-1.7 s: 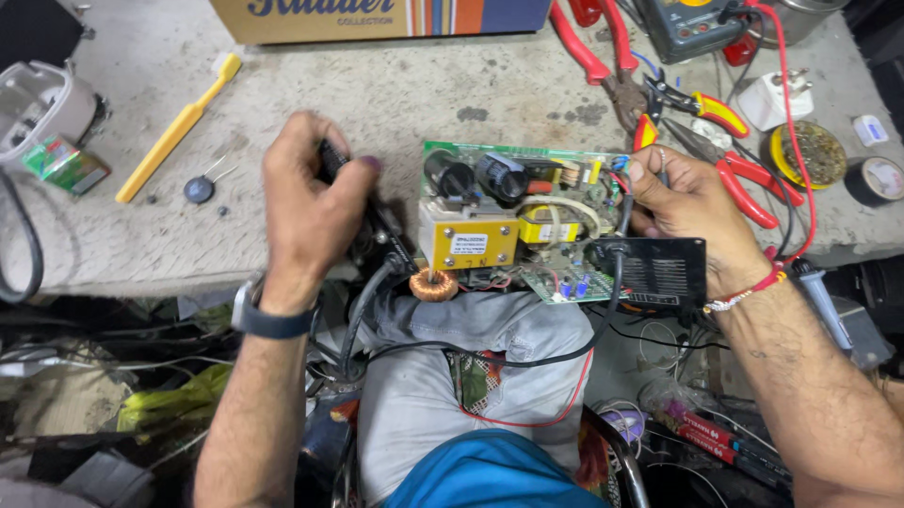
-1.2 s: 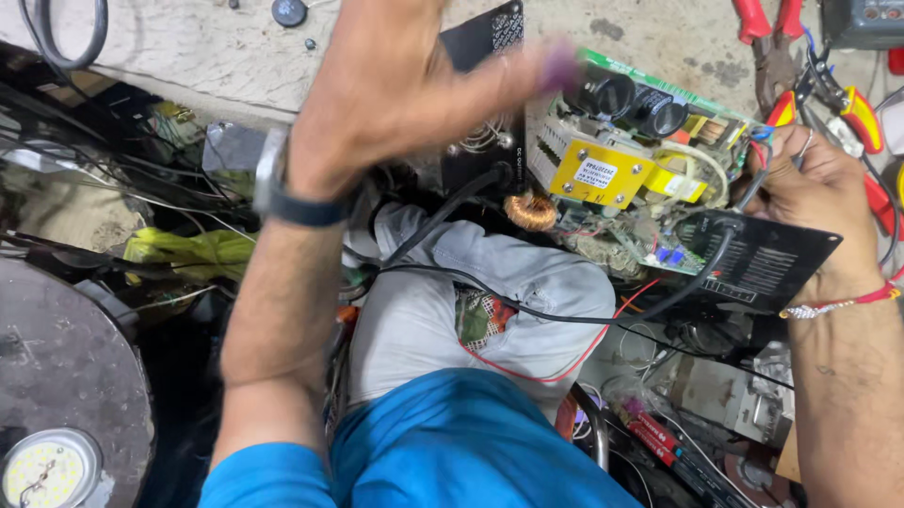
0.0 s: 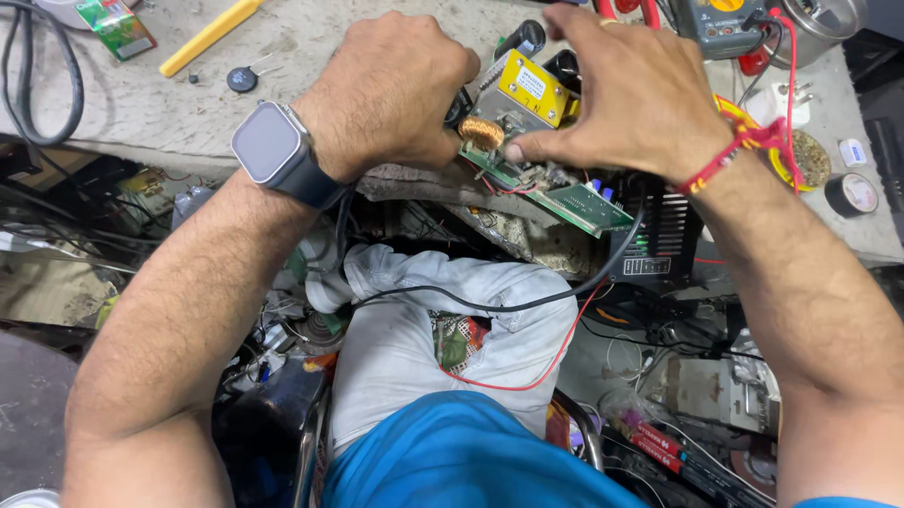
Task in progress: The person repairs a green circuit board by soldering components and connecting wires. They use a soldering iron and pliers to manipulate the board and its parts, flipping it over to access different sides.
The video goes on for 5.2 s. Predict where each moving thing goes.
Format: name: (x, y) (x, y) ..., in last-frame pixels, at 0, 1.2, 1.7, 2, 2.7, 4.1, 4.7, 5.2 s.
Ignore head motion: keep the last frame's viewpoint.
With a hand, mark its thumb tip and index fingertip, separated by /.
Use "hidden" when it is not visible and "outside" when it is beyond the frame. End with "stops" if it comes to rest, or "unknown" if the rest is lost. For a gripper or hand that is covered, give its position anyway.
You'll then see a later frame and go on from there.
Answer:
black vented metal panel: (657, 233) (662, 202) (662, 202) (662, 202) (662, 202) (666, 196) hidden hidden
black panel with cooling fan: (459, 110) (450, 243) (450, 243) (450, 243) hidden (479, 234) hidden hidden
black disc component with two leads: (242, 79) (242, 79) (367, 137) (449, 175) (604, 247) (685, 152) (611, 136) (604, 131)
left hand: (458, 151)/(443, 90) (223, 99)/(206, 82) (274, 78)/(269, 56) (477, 153)/(482, 141) (566, 224)/(578, 199) (519, 168)/(512, 53) (525, 174)/(505, 53) (526, 174)/(509, 48)

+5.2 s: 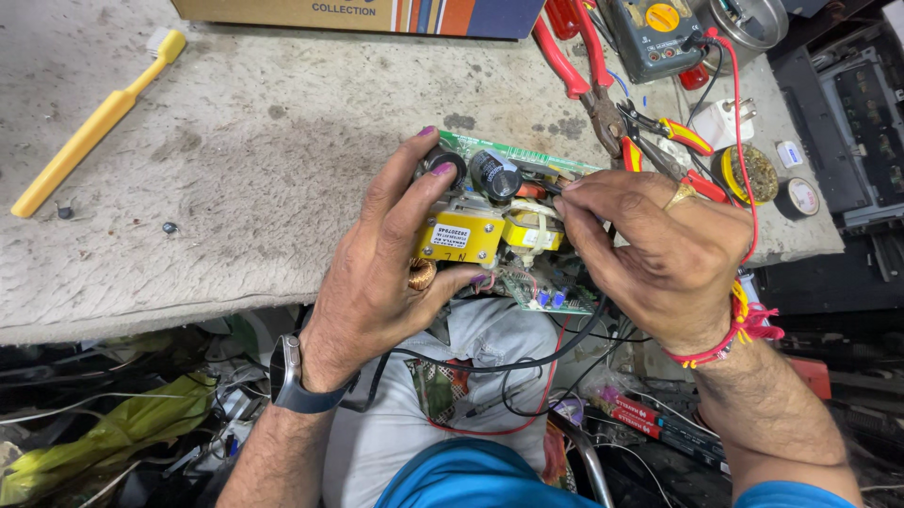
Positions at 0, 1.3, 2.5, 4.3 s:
green circuit board with components: (511, 223) (508, 228) (507, 229) (499, 255)
black disc component with two leads: (552, 190) hidden (522, 180) hidden
left hand: (484, 281)/(444, 168) (473, 288)/(427, 169) (475, 292)/(429, 174) (474, 250)/(432, 179)
right hand: (567, 201)/(580, 194) (552, 202)/(549, 193) (541, 195)/(544, 183) (416, 411)/(414, 403)

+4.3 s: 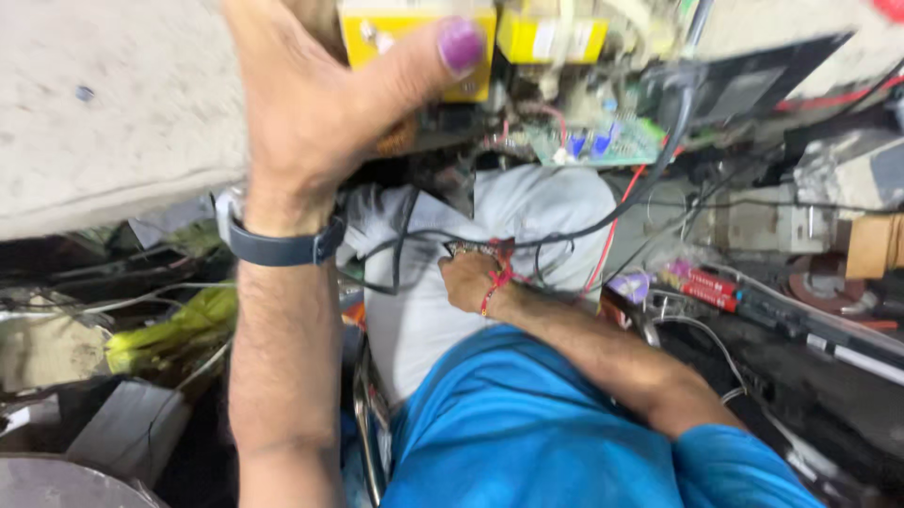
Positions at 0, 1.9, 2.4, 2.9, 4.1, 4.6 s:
green circuit board with components: (508, 49) outside (556, 41) (574, 83) (529, 22) (532, 14)
black vented metal panel: (742, 82) hidden hidden (771, 116) hidden hidden
black panel with cooling fan: (445, 176) (427, 168) (453, 188) (475, 206) (425, 192) (426, 188)
red-tipped multimeter probe: hidden (647, 4) (486, 338) stops
black-tipped grey multimeter probe: hidden hidden (524, 304) hidden outside outside
left hand: (453, 23)/outside (504, 2)/outside unknown
right hand: (454, 281)/(451, 273) (661, 133)/(658, 92) (541, 285)/(553, 285) (523, 303)/(515, 290) (688, 38)/outside (682, 36)/outside

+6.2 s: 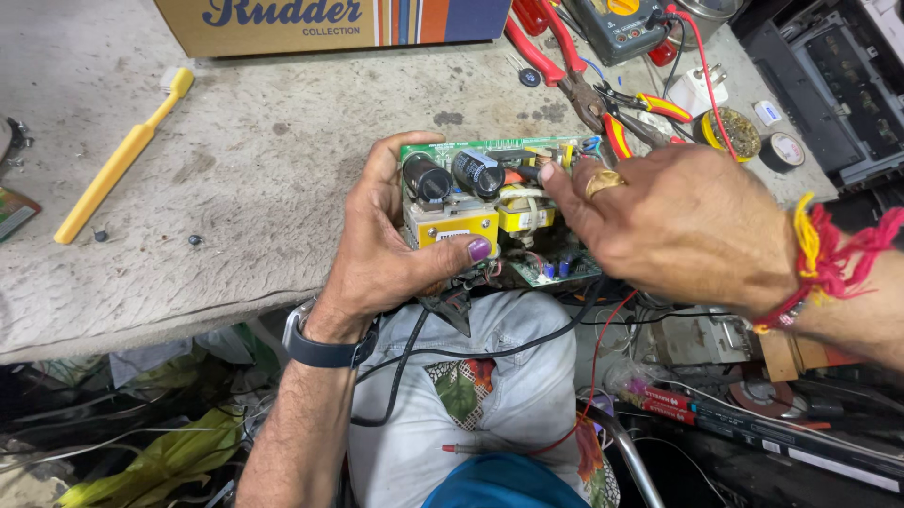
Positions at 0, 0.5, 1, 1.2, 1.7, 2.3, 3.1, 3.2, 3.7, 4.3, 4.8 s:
green circuit board with components: (503, 212) (500, 214) (506, 216) (509, 215) (504, 213) (502, 218) (506, 210) (522, 226) (594, 349) (568, 423) (567, 442)
black panel with cooling fan: (449, 306) (447, 301) (455, 302) (455, 303) (452, 300) (453, 309) (457, 298) (467, 305) (439, 303) (466, 360) (466, 360)
black-tipped grey multimeter probe: (540, 174) (548, 176) (585, 197) (567, 189) (548, 179) (536, 188) (710, 205) (676, 210) (769, 332) (735, 415) (635, 499)
left hand: (480, 246)/(444, 141) (476, 236)/(439, 140) (479, 242)/(447, 141) (481, 242)/(445, 142) (481, 246)/(445, 140) (481, 263)/(446, 151) (489, 252)/(441, 156) (515, 268)/(465, 167) (575, 452)/(601, 460) outside outside
right hand: (601, 212)/(548, 159) (608, 215)/(578, 174) (627, 236)/(613, 197) (605, 221)/(582, 185) (593, 213)/(560, 171) (574, 235)/(569, 191) (663, 226)/(679, 171) (657, 231)/(649, 190) (770, 346)/(722, 335) (734, 422)/(744, 415) outside/(629, 478)

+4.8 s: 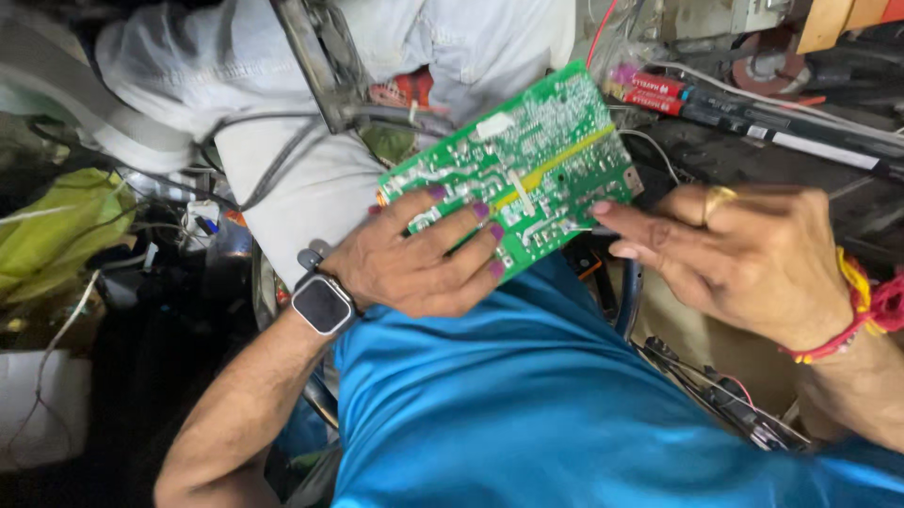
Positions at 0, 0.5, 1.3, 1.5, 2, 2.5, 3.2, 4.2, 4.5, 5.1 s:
green circuit board with components: (516, 176) (511, 179) (504, 179) (503, 183) (500, 186) (471, 212) (478, 191) hidden hidden hidden
black panel with cooling fan: (322, 59) (322, 59) (322, 59) (322, 59) (322, 59) (322, 59) hidden (161, 169) (134, 124) (134, 124)
black-tipped grey multimeter probe: (605, 229) (572, 229) (545, 231) (543, 235) (543, 235) (730, 308) (596, 102) outside hidden hidden
left hand: (480, 265)/(491, 262) (477, 264)/(486, 256) (486, 266)/(491, 249) (486, 262)/(487, 249) (482, 265)/(483, 255) (435, 312)/(434, 279) unknown
right hand: (629, 235)/(599, 206) (594, 254)/(564, 219) (599, 271)/(560, 223) (596, 271)/(558, 224) (600, 270)/(555, 229) (794, 322)/(776, 262) (540, 168)/(557, 47) outside outside unknown

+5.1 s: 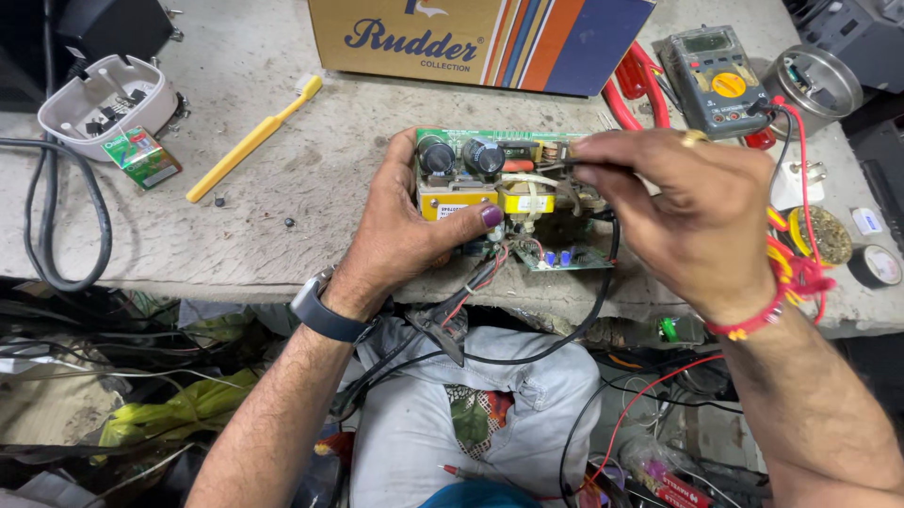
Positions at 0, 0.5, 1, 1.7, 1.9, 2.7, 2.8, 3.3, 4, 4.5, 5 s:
green circuit board with components: (516, 198) (509, 192) (504, 192) stops
black disc component with two leads: (571, 162) (528, 152) (517, 153) (501, 153) (491, 150) (493, 148) (493, 150) (496, 148) (495, 148) (495, 149) hidden
right hand: (592, 170)/(593, 147) (545, 159)/(547, 153) (541, 174)/(520, 161) (526, 166)/(523, 156) (519, 158)/(520, 151) (521, 148)/(523, 142) (527, 154)/(521, 147) (522, 161)/(524, 151) (525, 163)/(519, 151) (523, 155)/(524, 146) (524, 163)/(508, 149)

